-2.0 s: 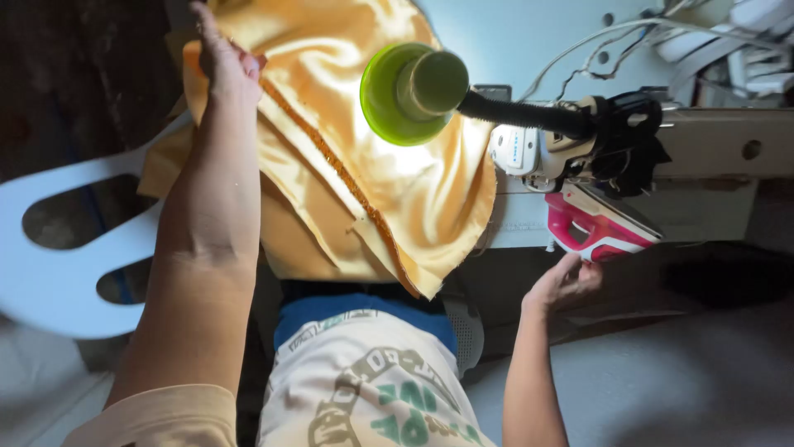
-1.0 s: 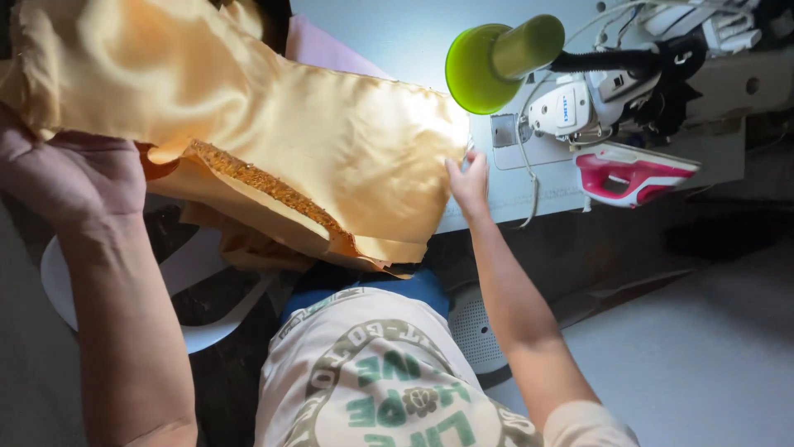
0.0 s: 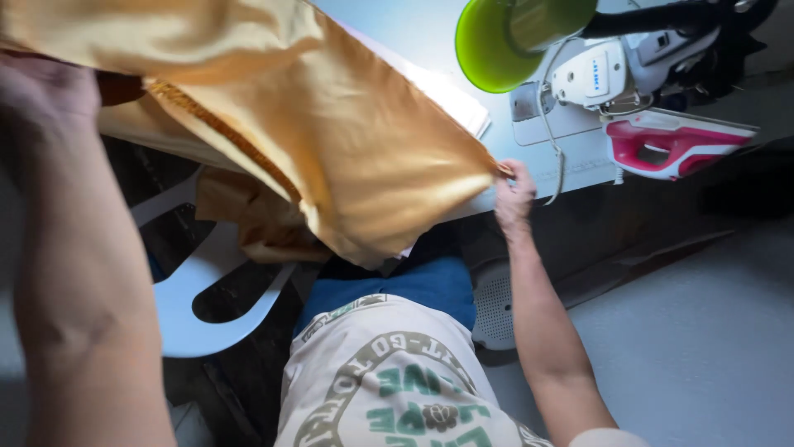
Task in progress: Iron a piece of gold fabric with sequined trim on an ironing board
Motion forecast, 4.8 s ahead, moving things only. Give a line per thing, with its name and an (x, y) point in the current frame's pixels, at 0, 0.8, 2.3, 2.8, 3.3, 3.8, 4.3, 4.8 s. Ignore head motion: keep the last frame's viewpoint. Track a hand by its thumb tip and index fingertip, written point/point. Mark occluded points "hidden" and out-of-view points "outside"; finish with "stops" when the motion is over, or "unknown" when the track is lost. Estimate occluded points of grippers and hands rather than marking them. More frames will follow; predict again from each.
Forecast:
gold satin fabric with sequined trim: (292, 130) (389, 182) (303, 166) (300, 179) (312, 180) (375, 157) (418, 170) (395, 148)
right hand: (500, 172)/(499, 165) (588, 253)/(593, 248) (563, 156)/(565, 157) (486, 182)/(500, 177) (510, 176)/(510, 176) (514, 157)/(512, 155) (510, 145)/(505, 137) (507, 141)/(503, 139)

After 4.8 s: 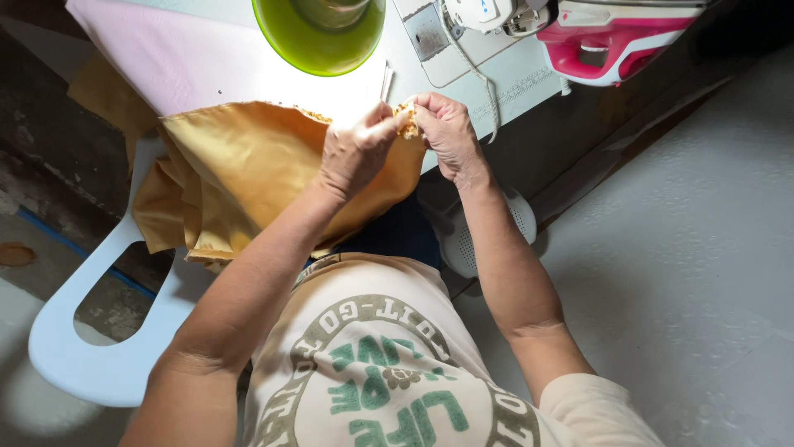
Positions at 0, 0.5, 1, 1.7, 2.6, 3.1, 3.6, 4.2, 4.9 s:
gold satin fabric with sequined trim: (273, 168) (278, 182) (345, 178) (354, 181) (221, 190) (240, 184) (294, 176) (296, 175) (287, 170)
left hand: (395, 121)/(406, 124) (388, 164)/(379, 137) (136, 147)/(146, 145) (205, 174)/(200, 167) outside unknown
right hand: (408, 110)/(402, 108) (459, 125)/(459, 121) (559, 174)/(559, 175) (570, 183)/(571, 182) (428, 100)/(426, 103) (397, 88)/(395, 88) (378, 80)/(377, 80) (361, 89)/(362, 90) (332, 84)/(337, 85)

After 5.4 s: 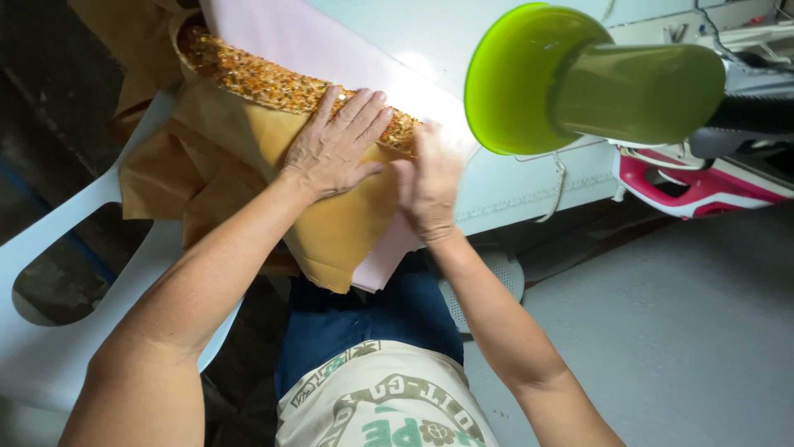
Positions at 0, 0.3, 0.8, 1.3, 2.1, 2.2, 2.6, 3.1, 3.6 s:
gold satin fabric with sequined trim: (316, 186) (305, 185) (301, 164) (305, 166) (279, 164) stops
pink and white iron: (695, 184) (695, 184) (695, 184) (695, 184) (695, 184) (695, 184) (697, 182) (593, 275) (413, 165)
left hand: (385, 177)/(388, 111) (380, 164)/(387, 112) (199, 36)/(202, 54) (189, 51)/(152, 58) (392, 140)/(319, 108) (393, 136)/(320, 101) (392, 138)/(314, 101) (392, 139)/(315, 103) (368, 140)/(316, 106)
right hand: (398, 159)/(420, 126) (357, 174)/(389, 122) (355, 177)/(396, 122) (353, 177)/(393, 121) (444, 201)/(470, 155) (525, 208)/(560, 184) (664, 197)/(679, 209) (599, 271)/(615, 231) (403, 158)/(402, 115)

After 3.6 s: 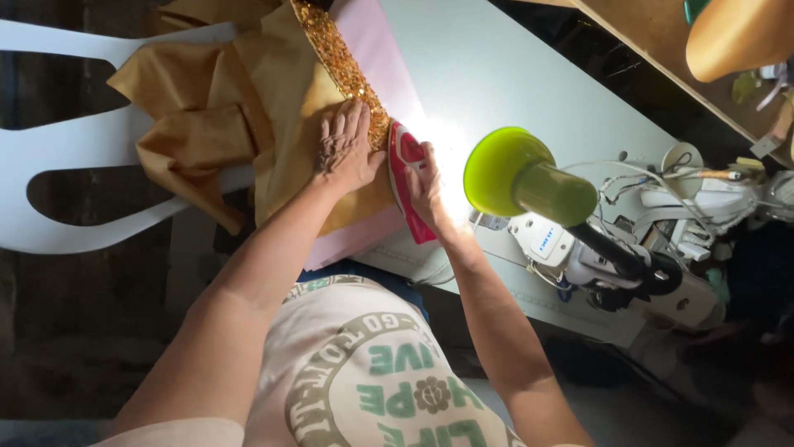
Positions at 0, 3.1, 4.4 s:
pink and white iron: (413, 181) (397, 143) (401, 159)
left hand: (386, 153)/(367, 109) (343, 98)/(350, 61) (373, 93)/(355, 49)
right hand: (408, 174)/(425, 148) (380, 126)/(392, 103) (431, 146)/(412, 146)

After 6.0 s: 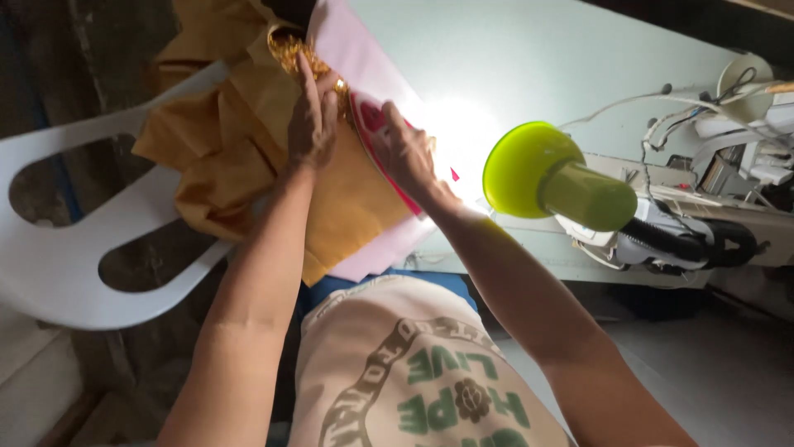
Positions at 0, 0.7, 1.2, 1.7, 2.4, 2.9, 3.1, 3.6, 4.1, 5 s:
gold satin fabric with sequined trim: (283, 149) (283, 149) (283, 149) (283, 149) (283, 149) (319, 167) (327, 168) (324, 181) (308, 174) (331, 197)
pink and white iron: (395, 151) (421, 179) (408, 167) (435, 189) (444, 186) (474, 219) (508, 259) (627, 294) (622, 275) (617, 272)
left hand: (329, 90)/(299, 53) (343, 103)/(316, 58) (341, 99)/(313, 51) (389, 111)/(379, 73) (398, 116)/(382, 74) (374, 129)/(385, 104) (376, 126)/(379, 111) (391, 160)/(385, 151) (409, 214)/(411, 204) (251, 44)/(250, 40)
right hand: (377, 128)/(380, 111) (407, 166)/(421, 145) (390, 152)/(391, 139) (432, 183)/(409, 161) (432, 187)/(430, 161) (445, 202)/(460, 184) (483, 263)/(508, 237) (614, 293)/(625, 312) (594, 281)/(601, 291) (462, 308)/(456, 304)

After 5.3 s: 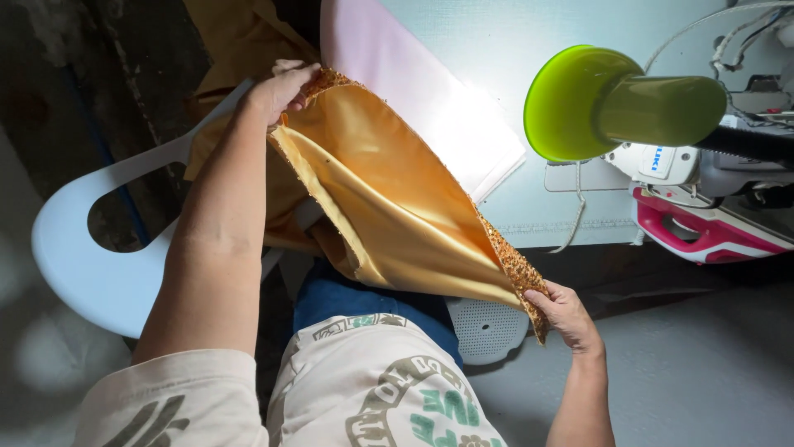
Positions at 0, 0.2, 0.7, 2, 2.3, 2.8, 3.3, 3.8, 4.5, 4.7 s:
gold satin fabric with sequined trim: (378, 199) (379, 199) (355, 152) (361, 151) (386, 182) (388, 182) (377, 174) (369, 168) (380, 181) (380, 181)
left hand: (322, 68)/(319, 73) (311, 68)/(313, 74) outside unknown
right hand: (526, 293)/(521, 293) (524, 292)/(518, 292) (513, 215)/(515, 223) (515, 193)/(512, 191) (508, 192)/(505, 191) (419, 185)/(452, 149) (410, 191)/(448, 150) (401, 183)/(440, 142) (404, 192)/(443, 153) (407, 197)/(444, 158)

